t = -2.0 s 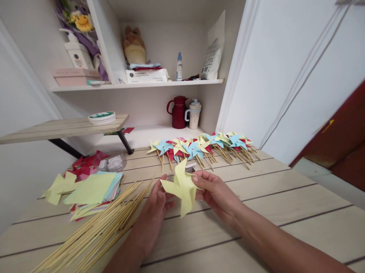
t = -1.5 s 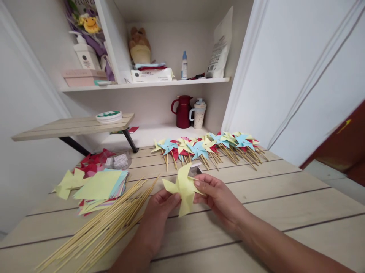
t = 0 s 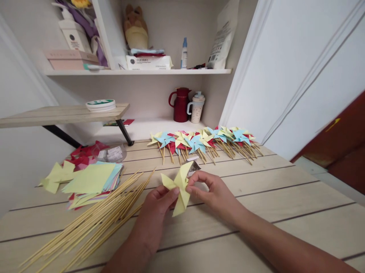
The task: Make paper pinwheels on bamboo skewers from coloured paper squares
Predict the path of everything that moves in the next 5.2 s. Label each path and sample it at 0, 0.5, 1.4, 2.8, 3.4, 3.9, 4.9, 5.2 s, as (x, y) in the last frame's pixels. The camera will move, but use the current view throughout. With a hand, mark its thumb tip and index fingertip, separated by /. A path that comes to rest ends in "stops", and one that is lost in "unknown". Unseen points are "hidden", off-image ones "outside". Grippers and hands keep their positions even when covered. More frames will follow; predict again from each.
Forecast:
yellow paper pinwheel: (180, 187) (179, 188) (179, 189) (178, 190) (184, 197) (185, 197) (180, 185) (175, 186)
left hand: (181, 188)/(183, 188) (182, 189)/(182, 190) (181, 189)/(180, 190) (180, 190)/(180, 189) (179, 195)/(182, 195) (183, 194)/(183, 192) (184, 187)/(180, 181) (180, 186)/(178, 185)
right hand: (188, 188)/(191, 190) (188, 189)/(190, 191) (187, 187)/(190, 189) (187, 182)/(189, 187) (185, 194)/(182, 186) (188, 192)/(188, 193) (188, 183)/(188, 186) (187, 186)/(186, 181)

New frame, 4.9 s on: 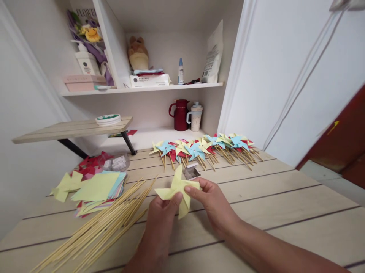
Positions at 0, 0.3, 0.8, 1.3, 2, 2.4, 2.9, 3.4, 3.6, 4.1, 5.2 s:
yellow paper pinwheel: (179, 190) (175, 192) (177, 199) (178, 194) (177, 192) (177, 192) (179, 193) (178, 193) (179, 192) stops
left hand: (183, 191)/(180, 187) (179, 191)/(178, 190) (183, 197)/(181, 200) (181, 193)/(184, 200) (182, 197)/(182, 194) (183, 197)/(183, 197) (187, 199)/(188, 205) (184, 197)/(188, 201) (186, 197)/(187, 201) (179, 188)/(182, 187) (178, 192)/(177, 194)
right hand: (186, 188)/(186, 190) (185, 191)/(185, 186) (185, 196)/(188, 198) (186, 191)/(192, 197) (185, 189)/(187, 190) (184, 193)/(187, 191) (186, 189)/(188, 193) (185, 191)/(187, 194) (185, 191)/(188, 195) (185, 190)/(189, 195) (187, 188)/(191, 193)

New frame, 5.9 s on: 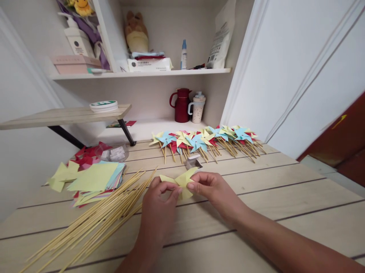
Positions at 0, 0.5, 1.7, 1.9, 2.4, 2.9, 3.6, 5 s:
left hand: (179, 187)/(178, 193) (178, 188)/(179, 194) (184, 182)/(181, 176) (185, 184)/(184, 181) (176, 182)/(176, 184) (179, 182)/(178, 192) (182, 185)/(181, 185) (184, 186)/(184, 186)
right hand: (187, 185)/(192, 191) (185, 190)/(189, 192) (190, 179)/(194, 183) (188, 183)/(192, 186) (183, 195)/(181, 174) (183, 195)/(184, 173) (189, 177)/(184, 181) (187, 186)/(191, 191)

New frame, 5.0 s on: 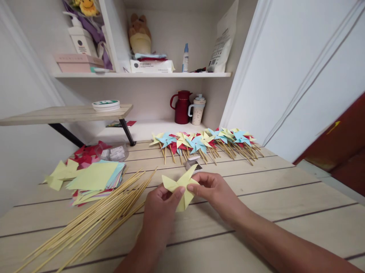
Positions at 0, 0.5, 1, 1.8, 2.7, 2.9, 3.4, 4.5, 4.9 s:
yellow paper pinwheel: (181, 187) (183, 180) (182, 179) (180, 183) (168, 177) (171, 178) (172, 177) (169, 176) (169, 177)
small metal pin: hidden hidden hidden hidden (204, 191) (205, 191) (198, 182) stops
left hand: (185, 186)/(184, 187) (190, 187)/(187, 181) (189, 186)/(188, 180) (183, 185)/(183, 181) (171, 179)/(170, 178) (173, 179)/(173, 180) (174, 180)/(173, 180) (172, 177)/(170, 178) (171, 178)/(170, 177)
right hand: (188, 186)/(191, 191) (190, 180)/(192, 185) (189, 182)/(192, 186) (188, 182)/(189, 187) (213, 187)/(209, 188) (210, 191)/(208, 191) (201, 189)/(205, 187) (205, 183)/(201, 185) (205, 187)/(203, 187)

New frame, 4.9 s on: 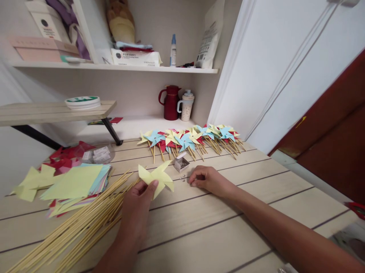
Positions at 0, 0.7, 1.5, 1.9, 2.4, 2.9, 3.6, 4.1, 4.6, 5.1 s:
yellow paper pinwheel: (157, 178) (157, 177) (155, 178) (158, 179) (160, 181) (162, 181) (162, 182) (168, 185) (175, 193) (181, 200)
small metal pin: (188, 180) (191, 184) (172, 186) hidden hidden hidden hidden hidden hidden hidden
left hand: (159, 180)/(158, 178) (160, 180)/(158, 178) (156, 180)/(157, 180) (161, 183)/(162, 186) (162, 185)/(163, 187) (164, 185)/(165, 188) (162, 188)/(164, 181) (153, 200)/(167, 181) (161, 197)/(174, 185) (170, 208)/(178, 192)
right hand: (193, 184)/(191, 184) (193, 186)/(192, 187) (172, 184)/(175, 188) (165, 184)/(167, 189) (167, 186)/(168, 187) (167, 186)/(168, 187) (168, 184)/(168, 185) (170, 184)/(170, 186) (178, 184)/(171, 168) (183, 188)/(171, 187)

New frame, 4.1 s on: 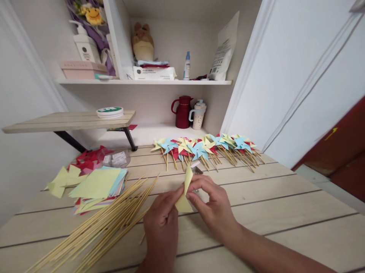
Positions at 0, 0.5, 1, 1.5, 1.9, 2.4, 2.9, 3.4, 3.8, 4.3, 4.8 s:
yellow paper pinwheel: (185, 193) (194, 202) (200, 209) (191, 194) (188, 196) (185, 199) (188, 203) (188, 191) (189, 194) (198, 208) (198, 206)
left hand: (170, 207)/(185, 189) (179, 204)/(194, 193) (189, 216)/(197, 201) (182, 201)/(181, 190) (181, 195)/(181, 193) (169, 201)/(180, 194) (172, 205)/(187, 199) (183, 194)/(182, 194) (179, 195)/(183, 195) (177, 203)/(191, 201) (180, 204)/(193, 201)
right hand: (188, 191)/(188, 194) (196, 193)/(191, 176) (201, 197)/(190, 194) (196, 189)/(189, 190) (189, 189)/(186, 178) (192, 192)/(187, 185) (200, 194)/(192, 197) (193, 188)/(193, 190) (192, 191)/(191, 191) (201, 193)/(193, 199) (201, 192)/(193, 197)

